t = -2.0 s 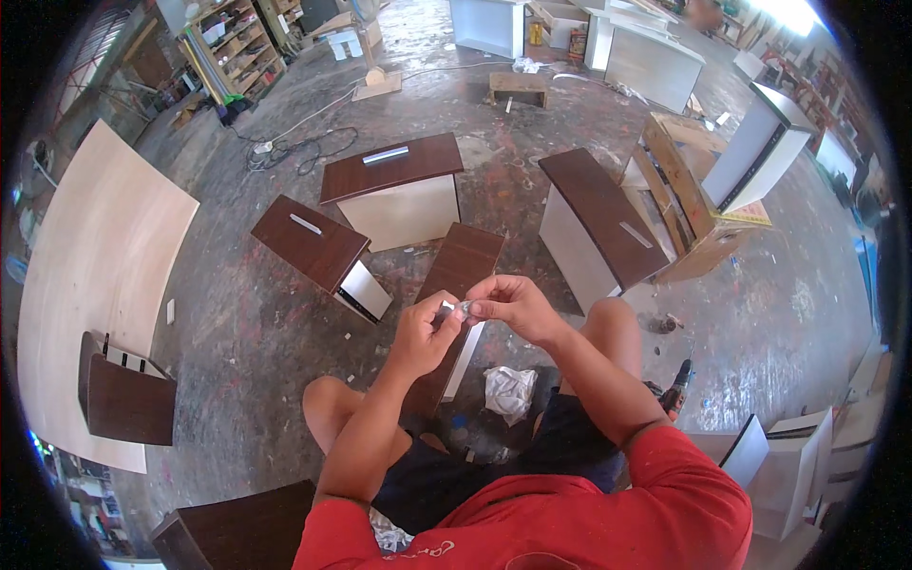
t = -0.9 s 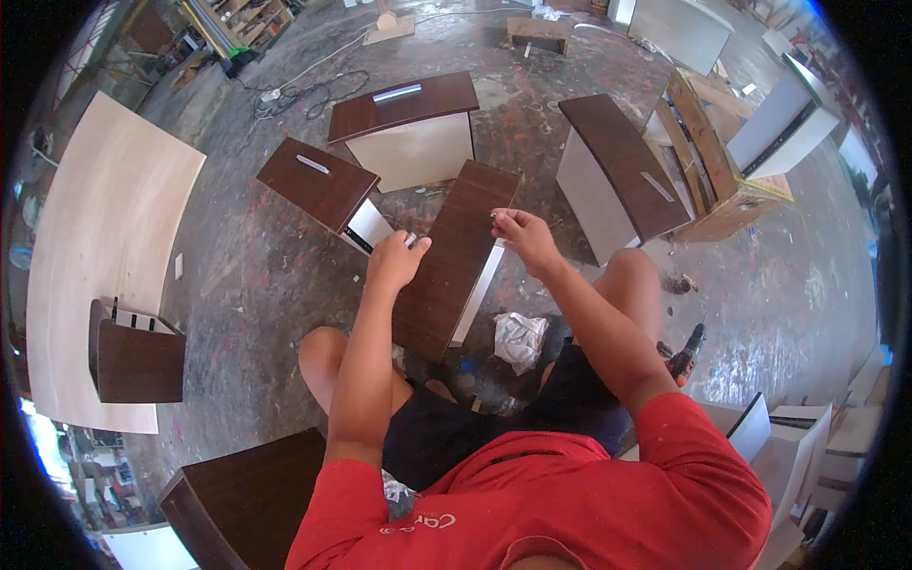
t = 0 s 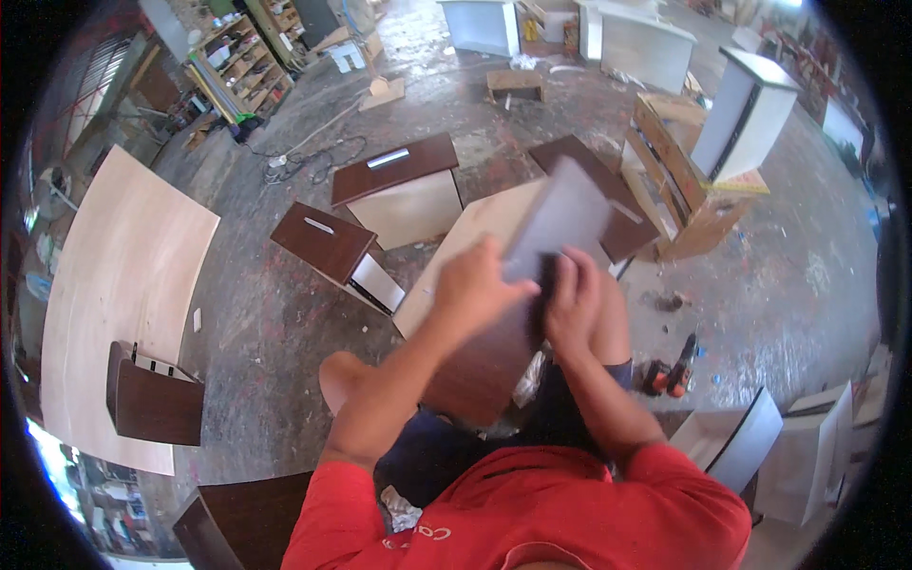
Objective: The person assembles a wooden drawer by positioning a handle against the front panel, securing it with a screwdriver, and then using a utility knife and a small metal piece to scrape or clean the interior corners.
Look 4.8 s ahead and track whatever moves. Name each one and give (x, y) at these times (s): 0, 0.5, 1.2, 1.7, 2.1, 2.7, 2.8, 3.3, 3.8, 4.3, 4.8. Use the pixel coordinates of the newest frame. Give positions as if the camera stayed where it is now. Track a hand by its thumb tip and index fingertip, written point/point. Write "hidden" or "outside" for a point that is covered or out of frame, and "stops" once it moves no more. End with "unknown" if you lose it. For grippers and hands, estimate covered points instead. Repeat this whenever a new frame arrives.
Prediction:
white drawer with dark brown front: (499, 278) (560, 196) (487, 258) (461, 302) (425, 313) (459, 331) (461, 334) (460, 318) (459, 315) (455, 306) (460, 322)
silver metal drawer handle: (474, 290) (604, 315) hidden hidden (327, 406) (316, 395) (319, 393) (324, 395) (338, 399) (355, 400) (332, 405)
small metal screw: hidden hidden hidden hidden (337, 372) (369, 323) (375, 325) (368, 337) stops
small metal screw: hidden hidden hidden hidden hidden (344, 383) (342, 380) (352, 383) (372, 373) (393, 376) (421, 408)
left hand: (535, 290)/(491, 259) (652, 310)/(649, 292) (406, 337)/(395, 322) (380, 384)/(368, 363) (359, 382)/(348, 370) (331, 381)/(334, 378) (332, 378)/(337, 375) (344, 379)/(344, 375) (368, 375)/(365, 369) (391, 381)/(374, 368) (358, 383)/(342, 370)
right hand: (565, 261)/(562, 252) (708, 303)/(703, 288) (336, 370)/(324, 359) (329, 398)/(324, 394) (353, 371)/(348, 368) (380, 323)/(383, 316) (387, 326)/(390, 319) (381, 340)/(383, 336) (375, 339)/(375, 328) (404, 375)/(410, 371) (435, 405)/(436, 397)

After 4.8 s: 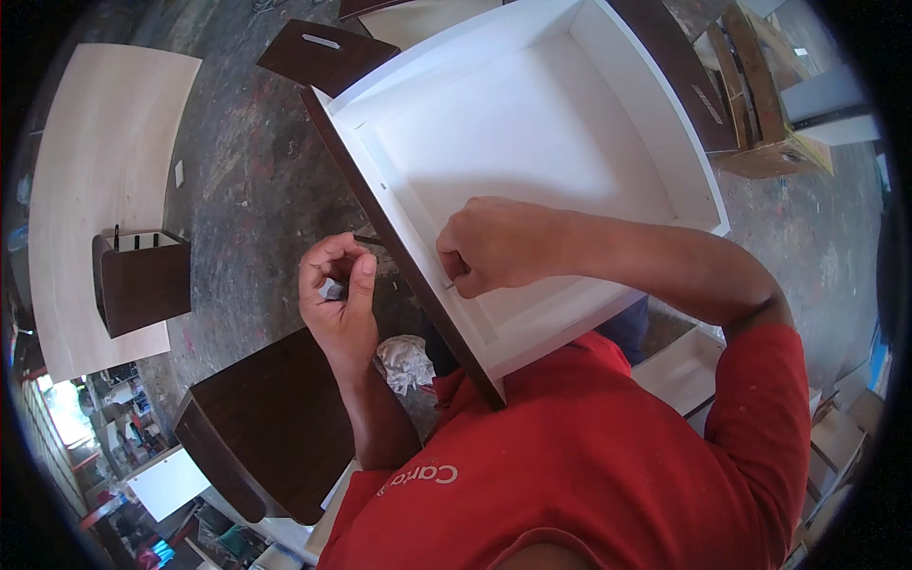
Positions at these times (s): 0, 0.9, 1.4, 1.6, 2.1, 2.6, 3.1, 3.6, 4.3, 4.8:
white drawer with dark brown front: (513, 178) (526, 181) (535, 170) (525, 168) (516, 170) (510, 189) (510, 189) (505, 194) (510, 187) (511, 167)
silver metal drawer handle: (333, 289) (332, 255) (306, 241) (278, 228) (283, 271) (330, 259) (354, 248) (370, 245) (376, 249) (394, 244)
red-handled screwdriver: hidden hidden (668, 329) (668, 329) (606, 310) (793, 228) (439, 136) (437, 147) stops
small metal screw: (449, 286) hidden hidden (429, 293) (429, 293) (429, 293) (429, 293) hidden hidden hidden
left hand: (368, 255)/(346, 238) (362, 227)/(342, 215) (333, 220)/(315, 210) (305, 209)/(284, 199) (256, 220)/(255, 205) (292, 226)/(312, 202) (337, 215)/(335, 199) (337, 213)/(357, 199) (344, 203)/(365, 194) (361, 196)/(382, 186)
right hand: (468, 285)/(468, 272) (451, 279)/(447, 268) (510, 277)/(501, 253) (738, 236)/(745, 235) (584, 315)/(600, 318) (753, 251)/(773, 231) (479, 133)/(458, 111) (471, 147)/(453, 128) (479, 147)/(459, 126) (486, 143)/(461, 122)

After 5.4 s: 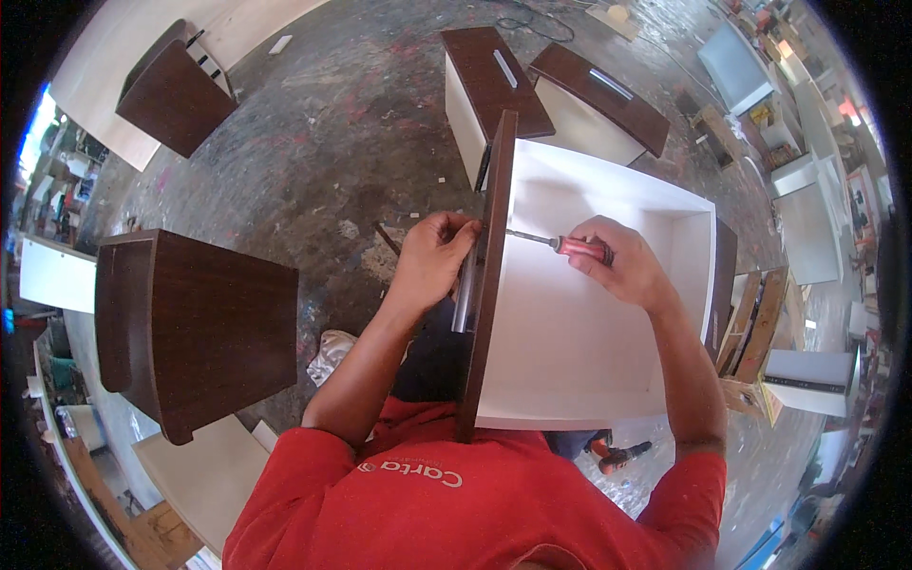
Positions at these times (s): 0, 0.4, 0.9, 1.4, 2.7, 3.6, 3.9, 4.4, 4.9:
silver metal drawer handle: (466, 282) (459, 279) (443, 280) (444, 275) (442, 273) (455, 277) (473, 272) stops
red-handled screwdriver: (560, 244) (557, 243) (543, 244) (542, 238) (539, 238) (550, 245) (577, 309) (555, 338) (550, 342)
left hand: (474, 223)/(475, 227) (470, 225)/(470, 231) (453, 221)/(453, 224) (453, 218)/(458, 223) (452, 214)/(453, 223) (464, 216)/(466, 225) (468, 274)/(468, 278) (464, 312)/(461, 315) (468, 318)/(461, 317)
right hand: (575, 259)/(578, 239) (568, 258)/(571, 239) (553, 255)/(558, 229) (552, 251)/(552, 232) (547, 245)/(551, 230) (553, 255)/(557, 236) (583, 323)/(586, 299) (563, 353)/(567, 331) (558, 355)/(560, 332)

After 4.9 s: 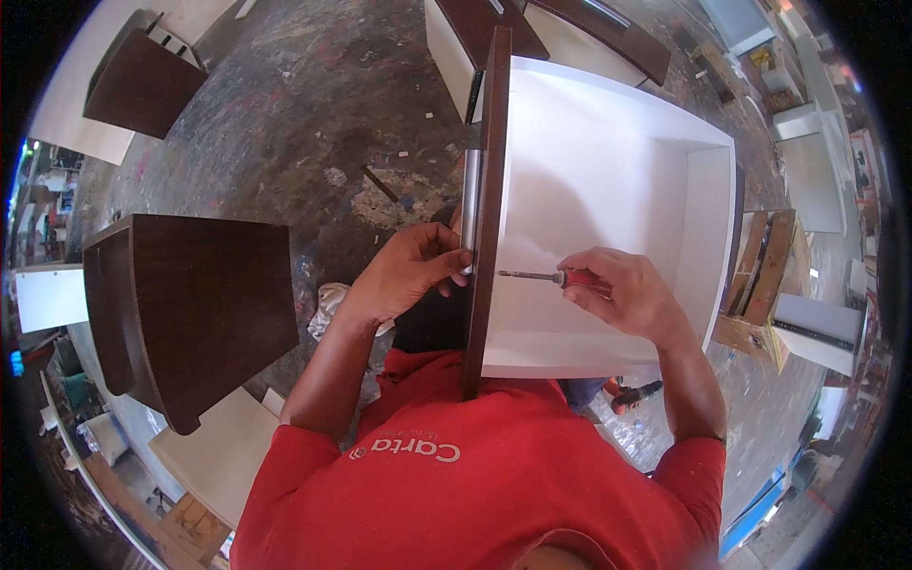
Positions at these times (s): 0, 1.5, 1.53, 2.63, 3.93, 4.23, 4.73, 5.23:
left hand: (468, 255)/(461, 255) (463, 274)/(463, 251) (463, 276)/(463, 251) (467, 268)/(461, 257) (458, 283)/(460, 273) (462, 277)/(459, 276) (468, 273)/(464, 273) (465, 280)/(459, 269)

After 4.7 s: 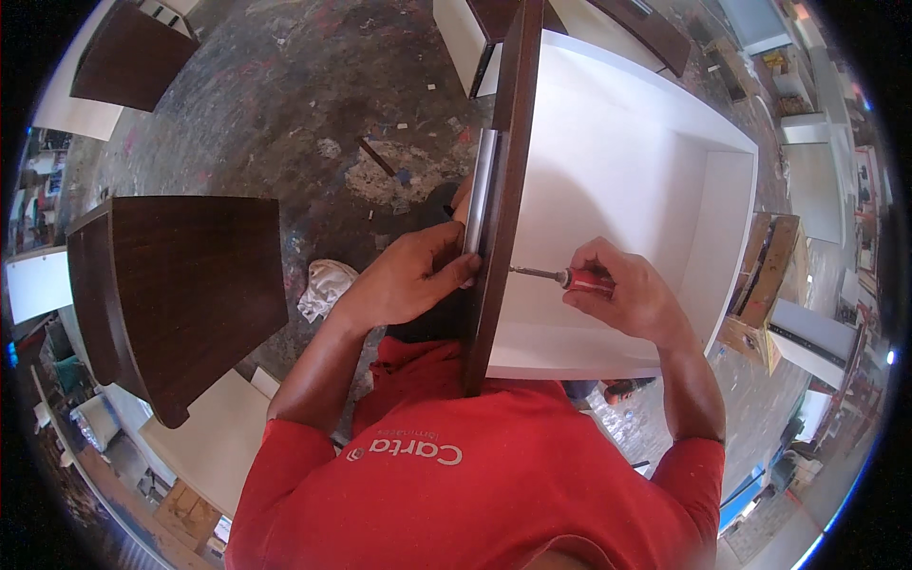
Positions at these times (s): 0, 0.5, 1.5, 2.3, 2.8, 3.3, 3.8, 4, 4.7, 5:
white drawer with dark brown front: (616, 209) (614, 211) (614, 211) (607, 226) (599, 221) (588, 207) (595, 206) stops
silver metal drawer handle: (480, 194) (481, 194) (481, 194) (469, 193) (464, 181) (455, 174) (464, 173) stops
red-handled screwdriver: (564, 278) (565, 278) (567, 277) (560, 280) (550, 267) (544, 259) (548, 259) (548, 257) stops
left hand: (474, 263)/(468, 261) (470, 270)/(463, 256) (469, 266)/(464, 252) (461, 263)/(468, 245) (455, 248)/(466, 231) (446, 235)/(457, 213) (451, 224)/(444, 228) (447, 220)/(440, 222) (447, 223)/(447, 215) (447, 223)/(445, 214)
right hand: (567, 299)/(582, 270) (568, 300)/(581, 269) (572, 295)/(584, 271) (568, 291)/(575, 267) (557, 289)/(561, 259) (556, 275)/(558, 255) stops

